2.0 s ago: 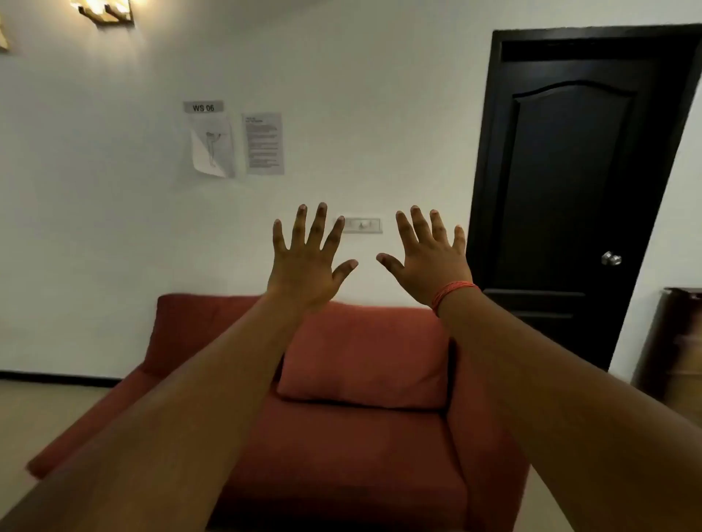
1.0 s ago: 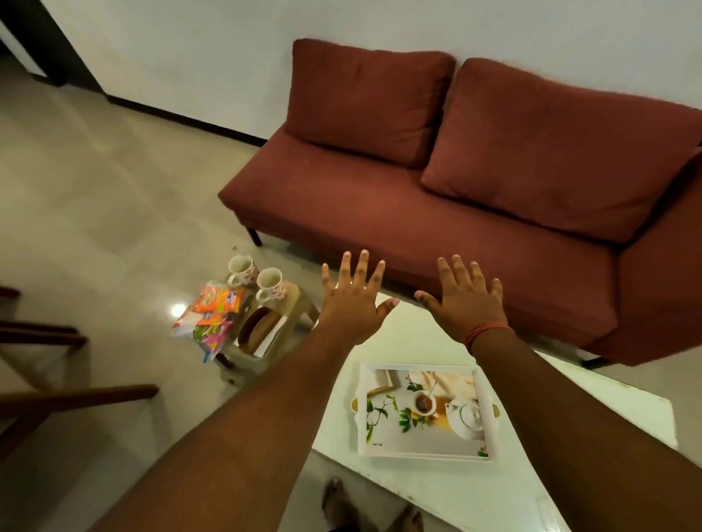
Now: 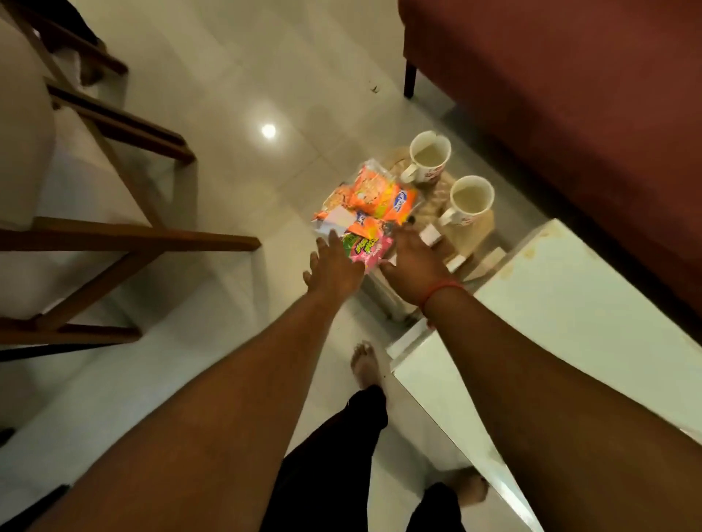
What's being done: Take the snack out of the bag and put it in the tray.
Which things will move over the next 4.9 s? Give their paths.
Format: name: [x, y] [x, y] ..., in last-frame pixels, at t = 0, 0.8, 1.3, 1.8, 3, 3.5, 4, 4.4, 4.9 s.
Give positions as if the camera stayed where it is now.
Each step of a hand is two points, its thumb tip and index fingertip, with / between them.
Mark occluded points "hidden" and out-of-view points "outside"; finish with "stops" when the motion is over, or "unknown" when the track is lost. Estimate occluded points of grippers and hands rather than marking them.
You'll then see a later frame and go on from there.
clear zip bag with blue seal: [365, 214] [337, 205] [510, 239] outside outside outside outside outside outside
pink and green snack packet: [366, 248] [333, 217] [545, 281] outside hidden hidden hidden outside outside
left hand: [365, 262]/[335, 235] [344, 225]/[343, 221] [535, 283]/[520, 270] outside outside outside unknown
right hand: [380, 261]/[393, 224] [340, 257]/[336, 208] [528, 354]/[547, 266] outside outside unknown

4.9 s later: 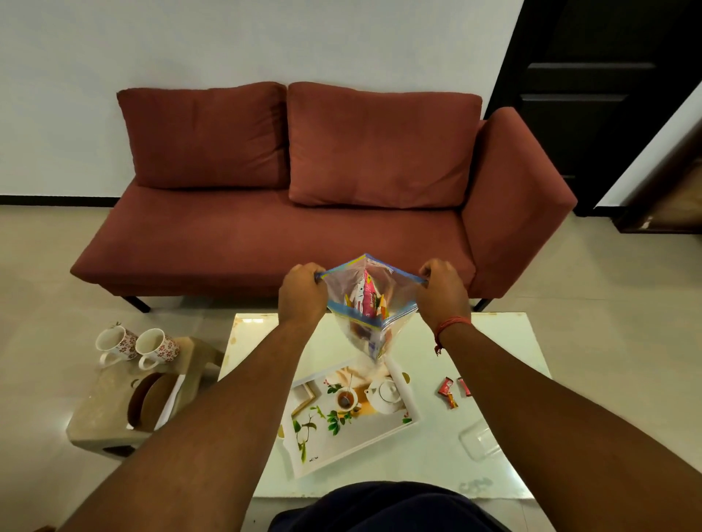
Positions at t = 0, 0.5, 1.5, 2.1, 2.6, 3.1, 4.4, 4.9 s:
clear zip bag with blue seal: [370, 304] [383, 314] [356, 359] [327, 355] [297, 360] [296, 386] [354, 371] [305, 374]
pink and green snack packet: [367, 296] [359, 313] [345, 370] [330, 352] [404, 336] [363, 402] stops
orange Kurkure snack packet: hidden hidden hidden hidden hidden hidden [364, 365] [384, 353]
left hand: [318, 279]/[325, 275] [351, 271]/[359, 265] [317, 326]/[317, 321] [292, 316]/[297, 311] [255, 331]/[260, 324] [252, 363]/[252, 354] [320, 346]/[317, 339] [260, 352]/[264, 346]
right hand: [428, 290]/[421, 279] [380, 330]/[368, 307] [385, 354]/[368, 339] [327, 353]/[333, 333] [400, 341]/[408, 326] [380, 398]/[388, 387] [375, 340]/[364, 337] [409, 361]/[404, 353]

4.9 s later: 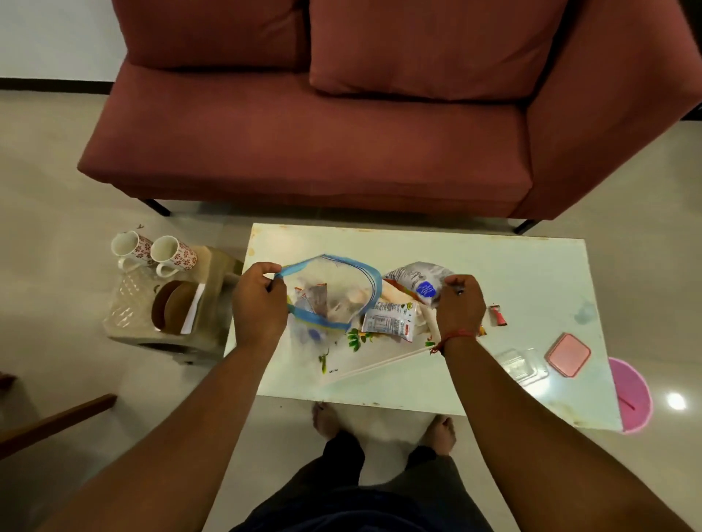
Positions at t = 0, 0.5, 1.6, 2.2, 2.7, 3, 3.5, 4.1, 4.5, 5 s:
clear zip bag with blue seal: [327, 302] [290, 310] [453, 293] [367, 285] [294, 301] [294, 304] [392, 300] [428, 296] [355, 303] [283, 314]
orange Kurkure snack packet: [420, 282] [384, 295] hidden hidden [386, 297] stops
orange Kurkure snack packet: hidden hidden [405, 272] [451, 236] [369, 331] stops
orange Kurkure snack packet: hidden hidden hidden [366, 292] [288, 307] [282, 305] [371, 298] [422, 292] [452, 251] [376, 297]
left hand: [275, 275]/[280, 268] [235, 287]/[239, 278] [392, 253]/[392, 245] [313, 255]/[315, 249] [241, 271]/[246, 265] [249, 269]/[255, 265] [346, 257]/[354, 252] [370, 260]/[374, 256] [296, 282]/[298, 278] [227, 294]/[231, 288]
right hand: [449, 292]/[444, 283] [377, 311]/[382, 297] [405, 298]/[402, 282] [491, 239]/[483, 231] [384, 331]/[366, 322] [396, 312]/[387, 302] [380, 308]/[382, 305] [428, 285]/[415, 281] [475, 242]/[458, 239] [354, 306]/[348, 302]

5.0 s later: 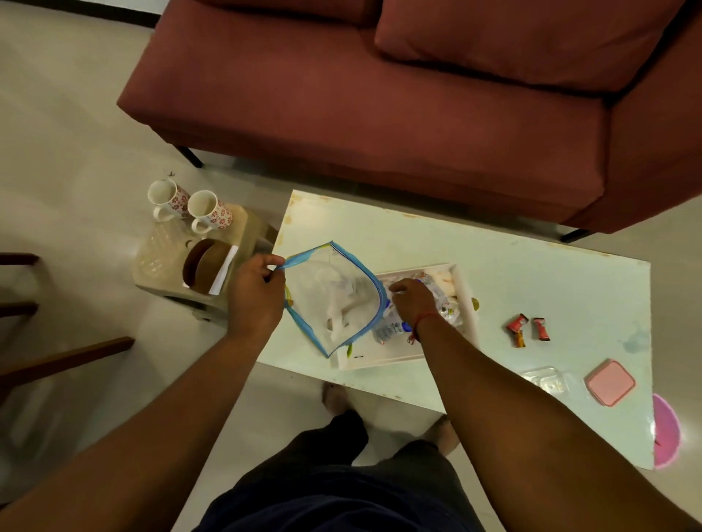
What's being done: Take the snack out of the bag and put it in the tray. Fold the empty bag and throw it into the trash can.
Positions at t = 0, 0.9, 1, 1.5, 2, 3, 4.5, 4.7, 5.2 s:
clear zip bag with blue seal: [332, 298] [417, 275] [455, 270] [535, 264] [586, 282] [687, 224] [644, 167] [657, 174] [687, 208]
orange Kurkure snack packet: [422, 292] [385, 300] stops
left hand: [276, 268]/[281, 262] [366, 253]/[367, 247] [395, 254]/[393, 248] [474, 258]/[457, 228] [478, 268]/[466, 254] outside [581, 139]/[579, 47] [568, 99]/[564, 68] outside
right hand: [398, 298]/[391, 292] [441, 327]/[453, 285] [466, 338]/[475, 299] [639, 302]/[625, 298] outside outside outside outside [681, 179]/[699, 112]

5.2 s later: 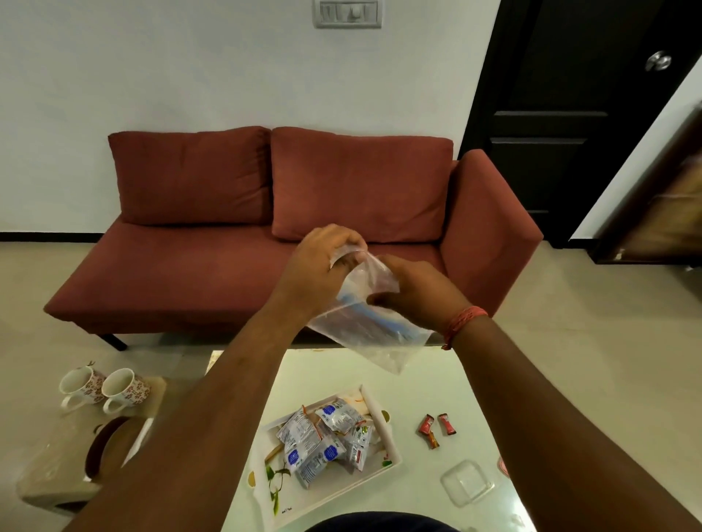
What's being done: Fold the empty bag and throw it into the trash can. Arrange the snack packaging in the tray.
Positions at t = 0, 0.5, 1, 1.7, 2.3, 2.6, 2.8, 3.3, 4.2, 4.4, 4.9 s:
clear zip bag with blue seal: [367, 313] [360, 270] [372, 280] [431, 309] [489, 344] [587, 387] [626, 424] [593, 493] [573, 491] [573, 491] hidden
left hand: [363, 250]/[364, 242] [344, 259]/[344, 256] [362, 267]/[359, 253] [404, 288]/[413, 284] [483, 349]/[481, 322] [601, 376]/[591, 375] [642, 397]/[647, 422] [590, 452]/[589, 455] [488, 424]/[467, 409] [426, 421]/[406, 398] [324, 430]/[307, 409]
right hand: [366, 300]/[367, 270] [372, 257]/[369, 250] [400, 273]/[388, 261] [457, 314]/[446, 282] [505, 368]/[509, 343] [564, 406]/[574, 376] [622, 437]/[627, 424] [612, 505]/[620, 498] [532, 436]/[545, 429] [459, 428]/[475, 419] [343, 439]/[353, 410]

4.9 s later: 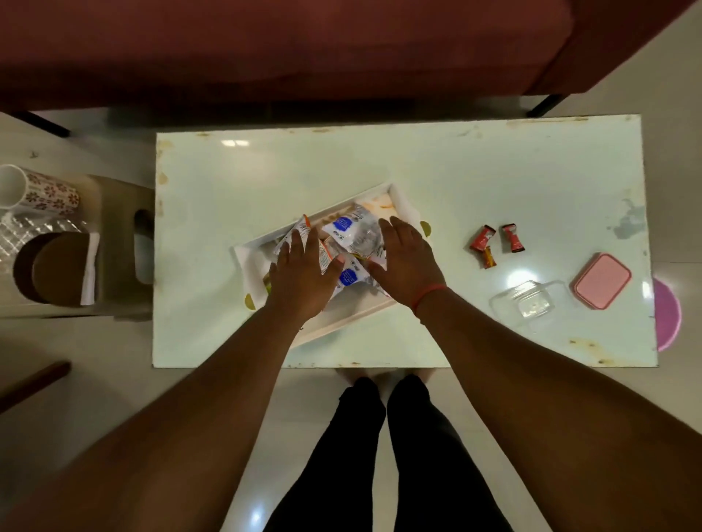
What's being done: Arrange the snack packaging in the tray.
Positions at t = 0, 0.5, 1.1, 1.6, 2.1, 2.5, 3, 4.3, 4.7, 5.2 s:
pink and green snack packet: [384, 265] [384, 265] [384, 265] [395, 256] [403, 258] [418, 258] [417, 257] [402, 269] stops
orange Kurkure snack packet: [355, 229] [370, 203] [393, 206] [396, 210] [396, 210] [396, 210] [396, 210] [398, 205] stops
orange Kurkure snack packet: [296, 238] [296, 238] [296, 238] [296, 238] [296, 238] [296, 238] [296, 238] [296, 238] [299, 259] [289, 271]
left hand: [337, 255]/[309, 223] [337, 234]/[319, 208] [395, 237]/[385, 207] [383, 253]/[378, 227] [371, 246]/[371, 235] [406, 279]/[401, 269] [413, 279]/[406, 265] [380, 234]/[375, 217] [271, 284]/[275, 268] [257, 283]/[261, 273]
right hand: [365, 263]/[381, 223] [382, 213]/[380, 201] [418, 199]/[422, 205] [399, 260]/[399, 263] [430, 256]/[421, 251] [445, 249]/[441, 243] [443, 249]/[437, 239] [409, 240]/[400, 220] [330, 292]/[314, 264] [309, 291]/[303, 278]

